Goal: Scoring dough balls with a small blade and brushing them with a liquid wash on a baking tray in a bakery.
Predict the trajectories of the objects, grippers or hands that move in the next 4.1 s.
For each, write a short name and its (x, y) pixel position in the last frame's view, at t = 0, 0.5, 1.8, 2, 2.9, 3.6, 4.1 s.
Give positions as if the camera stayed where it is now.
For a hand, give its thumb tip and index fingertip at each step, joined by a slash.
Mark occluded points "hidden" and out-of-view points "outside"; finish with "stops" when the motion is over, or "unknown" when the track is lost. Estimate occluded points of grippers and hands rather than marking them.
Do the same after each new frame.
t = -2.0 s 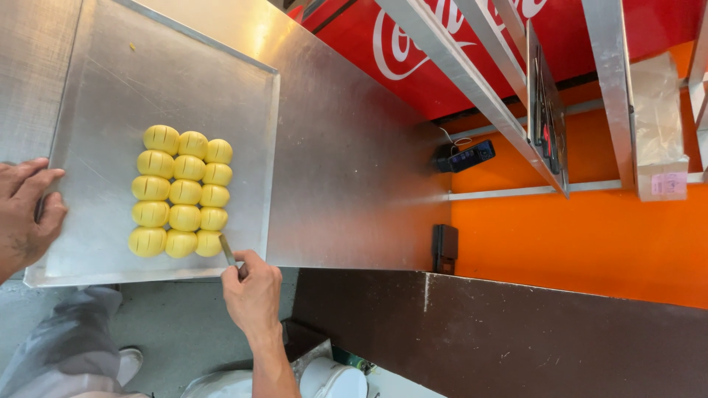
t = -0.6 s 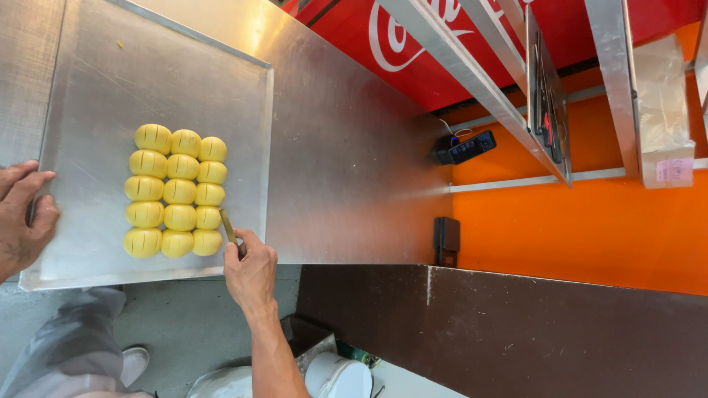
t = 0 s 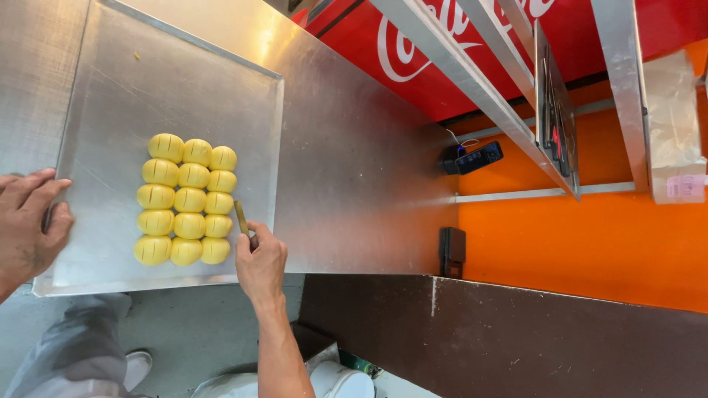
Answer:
small thin metal blade: (242, 219) (238, 223) (233, 214) (230, 229) (234, 190) (232, 195) (244, 191)
right hand: (246, 237)/(242, 227) (243, 240)/(236, 235) (235, 230)/(229, 224) (238, 244)/(231, 242) (237, 208)/(231, 201) (237, 212)/(230, 207) (247, 209)/(244, 201)

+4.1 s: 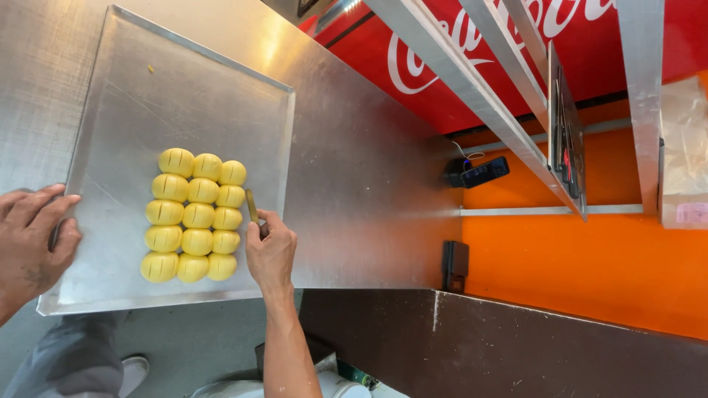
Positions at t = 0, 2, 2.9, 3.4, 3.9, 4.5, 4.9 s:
metal baking tray with yellow dough balls: (179, 176) (188, 181) (235, 212) stops
small thin metal blade: (252, 207) hidden (164, 201) (157, 172) (136, 311) (168, 162) (157, 248)
left hand: (69, 219)/(75, 198) (150, 280)/(153, 288) (116, 257)/(126, 236) (116, 250)/(116, 237) (108, 246)/(109, 237) (111, 242)/(117, 231) (111, 243)/(114, 230)

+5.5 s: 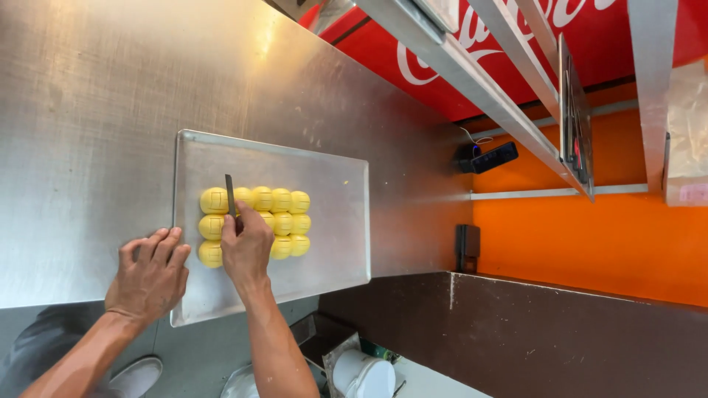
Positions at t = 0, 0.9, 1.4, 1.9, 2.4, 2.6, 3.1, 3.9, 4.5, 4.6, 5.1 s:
small thin metal blade: (230, 197) (263, 234) (244, 212) (260, 246) (251, 217) (246, 300) (257, 200) (283, 277) (263, 204) (263, 236) (276, 225)
right hand: (232, 218)/(234, 203) (260, 259)/(265, 242) (244, 233)/(245, 218) (259, 268)/(260, 253) (253, 238)/(252, 228) (248, 316)/(250, 299) (257, 221)/(259, 206) (280, 300)/(285, 285) (263, 222)/(264, 210) (264, 256)/(263, 243) (275, 246)/(277, 233)

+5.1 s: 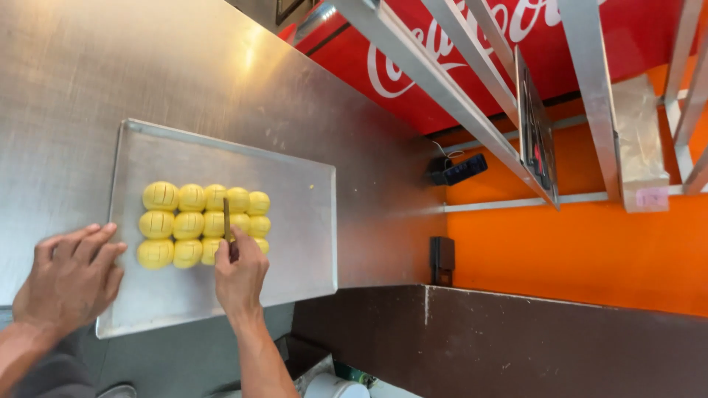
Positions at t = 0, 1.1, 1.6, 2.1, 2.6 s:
small thin metal blade: (227, 220) (234, 197) (226, 257) (241, 208) (235, 230)
right hand: (225, 243)/(228, 229) (233, 219)/(235, 205) (225, 278)/(227, 265) (240, 229)/(242, 215) (236, 253)/(234, 242)

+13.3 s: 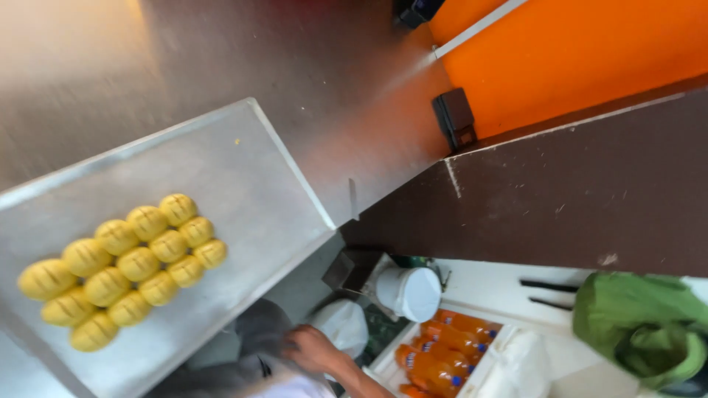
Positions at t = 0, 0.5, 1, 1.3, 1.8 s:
right hand: (285, 349)/(285, 344) outside outside outside outside

